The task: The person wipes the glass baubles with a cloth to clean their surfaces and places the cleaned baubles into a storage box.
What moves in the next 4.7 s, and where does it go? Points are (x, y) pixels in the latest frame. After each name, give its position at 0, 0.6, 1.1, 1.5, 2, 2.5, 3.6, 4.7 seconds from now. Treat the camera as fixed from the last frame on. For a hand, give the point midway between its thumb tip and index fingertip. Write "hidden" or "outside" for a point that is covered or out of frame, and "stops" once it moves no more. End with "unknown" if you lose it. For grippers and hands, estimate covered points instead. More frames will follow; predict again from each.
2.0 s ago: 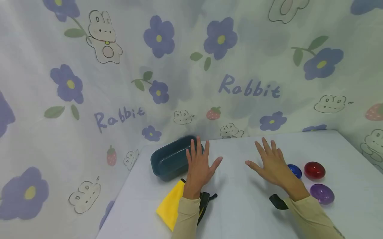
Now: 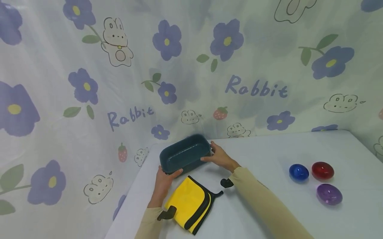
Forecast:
dark teal storage box: (186, 154) (189, 155) (193, 155) (199, 154) (207, 154) (217, 154) (233, 159) (234, 158)
left hand: (166, 166) (169, 168) (174, 166) (179, 166) (186, 166) (195, 166) (208, 168) (193, 165)
right hand: (201, 151) (203, 153) (206, 153) (214, 154) (222, 154) (233, 157) (249, 163) (251, 163)

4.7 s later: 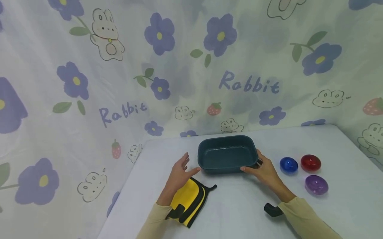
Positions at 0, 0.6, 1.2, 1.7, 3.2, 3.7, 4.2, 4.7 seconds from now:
yellow cloth with black trim: (190, 200) (190, 200) (187, 199) (187, 201) (200, 159) (203, 159) (204, 162) (203, 163)
left hand: (187, 161) (167, 180) (171, 189) (171, 191) (186, 150) (189, 150) (192, 152) (192, 152)
right hand: (244, 158) (244, 157) (244, 158) (244, 158) (244, 158) (256, 151) (309, 163) (318, 180)

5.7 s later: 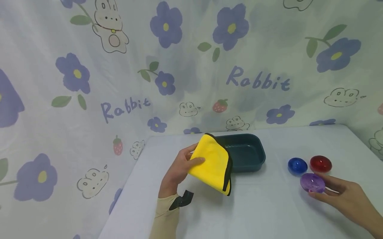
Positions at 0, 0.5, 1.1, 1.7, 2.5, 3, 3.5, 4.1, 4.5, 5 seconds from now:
yellow cloth with black trim: (212, 164) (212, 163) (215, 163) (220, 160) (226, 155) (222, 163) (224, 166) (223, 164) stops
purple glass bauble: (312, 183) (284, 166) (247, 152) (234, 153) (231, 161) (231, 160) (233, 155) (234, 153) (233, 155) (230, 159)
left hand: (199, 151) (199, 151) (203, 151) (215, 154) (218, 157) (217, 160) (217, 163) (216, 161) (215, 155) (214, 152)
right hand: (309, 182) (281, 166) (242, 152) (228, 153) (224, 166) (223, 161) (225, 155) (226, 154) (227, 155) (224, 160)

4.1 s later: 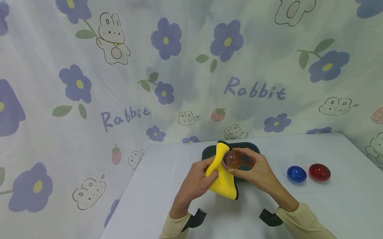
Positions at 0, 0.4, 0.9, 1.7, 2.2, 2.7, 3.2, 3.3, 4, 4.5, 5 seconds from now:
purple glass bauble: (232, 160) (232, 162) (229, 166) (229, 164) (232, 160) (233, 160) (232, 165) (230, 166) (228, 169) (229, 164) (233, 160)
left hand: (215, 168) (213, 162) (213, 159) (214, 160) (215, 162) (214, 162) (213, 162) (213, 162) (213, 163) stops
right hand: (224, 161) (226, 162) (222, 167) (222, 165) (225, 162) (226, 161) (224, 167) (223, 169) (221, 171) (223, 166) (225, 162)

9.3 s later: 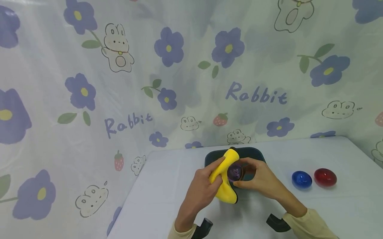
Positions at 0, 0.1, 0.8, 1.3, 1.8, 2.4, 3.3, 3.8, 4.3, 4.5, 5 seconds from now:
purple glass bauble: (236, 173) (234, 174) (232, 171) (235, 166) (237, 163) (237, 167) (231, 172) (234, 167) (237, 164) (237, 165) (236, 168)
right hand: (228, 175) (226, 176) (227, 173) (230, 168) (231, 164) (229, 169) (226, 173) (229, 169) (230, 166) (230, 166) (229, 170)

